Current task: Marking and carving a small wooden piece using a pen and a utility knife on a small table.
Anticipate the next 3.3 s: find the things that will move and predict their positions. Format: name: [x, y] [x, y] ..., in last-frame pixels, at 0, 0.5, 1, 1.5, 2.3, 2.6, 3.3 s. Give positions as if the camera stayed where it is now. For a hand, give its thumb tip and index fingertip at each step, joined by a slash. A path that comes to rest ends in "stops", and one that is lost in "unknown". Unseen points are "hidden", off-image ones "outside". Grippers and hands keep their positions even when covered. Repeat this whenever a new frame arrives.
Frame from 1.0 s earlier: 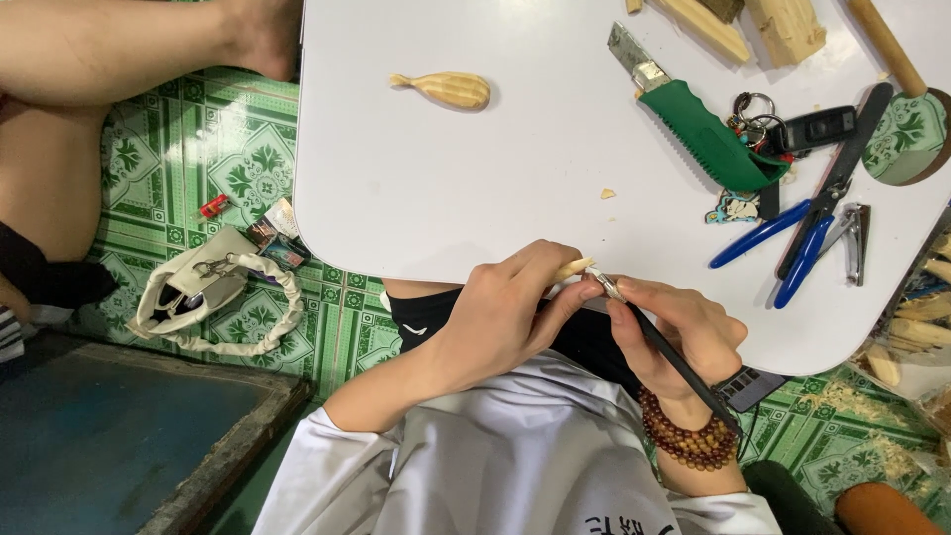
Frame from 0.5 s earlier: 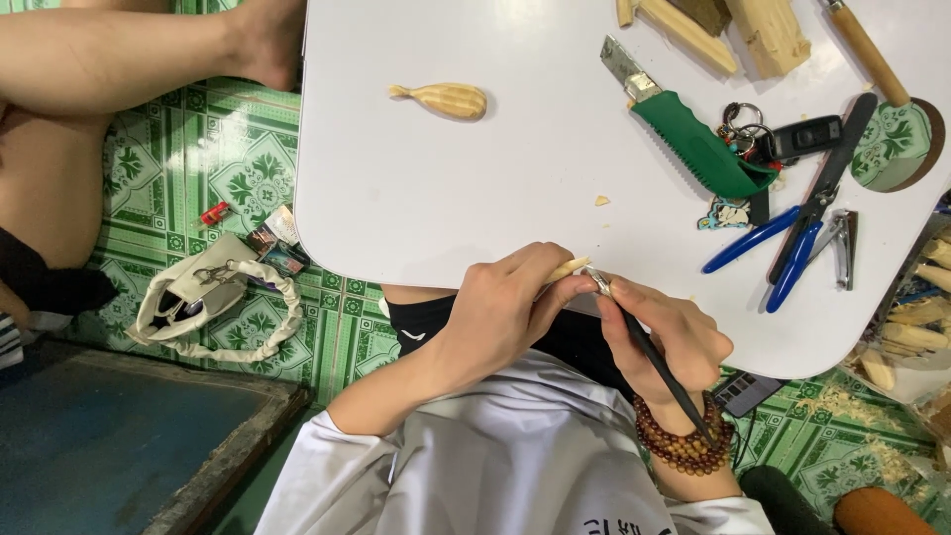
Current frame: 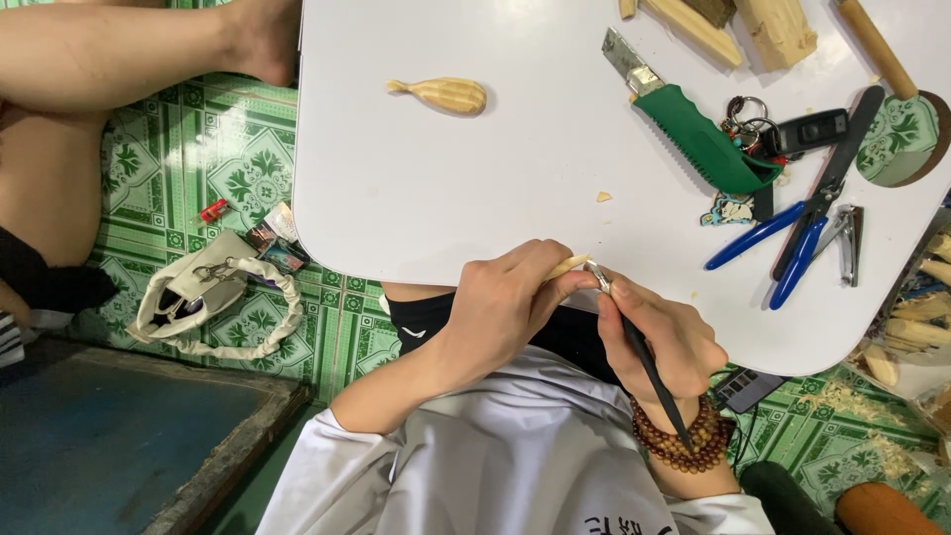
small pale wooden stick: [566, 266] [568, 270] [563, 274] [558, 272] [542, 250] [533, 241] [520, 246]
black pen-style craft knife: [642, 354] [672, 355] [661, 356] [642, 364] [646, 253] stops
left hand: [591, 277]/[568, 272] [598, 289]/[575, 271] [588, 291]/[568, 278] [583, 284]/[556, 279] [562, 259]/[563, 243] [550, 247]/[557, 235] [542, 255]/[548, 237]
right hand: [607, 294]/[620, 290] [628, 298]/[639, 291] [611, 303]/[620, 294] [601, 301]/[610, 294] [678, 228]/[658, 202] [838, 224]/[845, 203] [767, 131]/outside

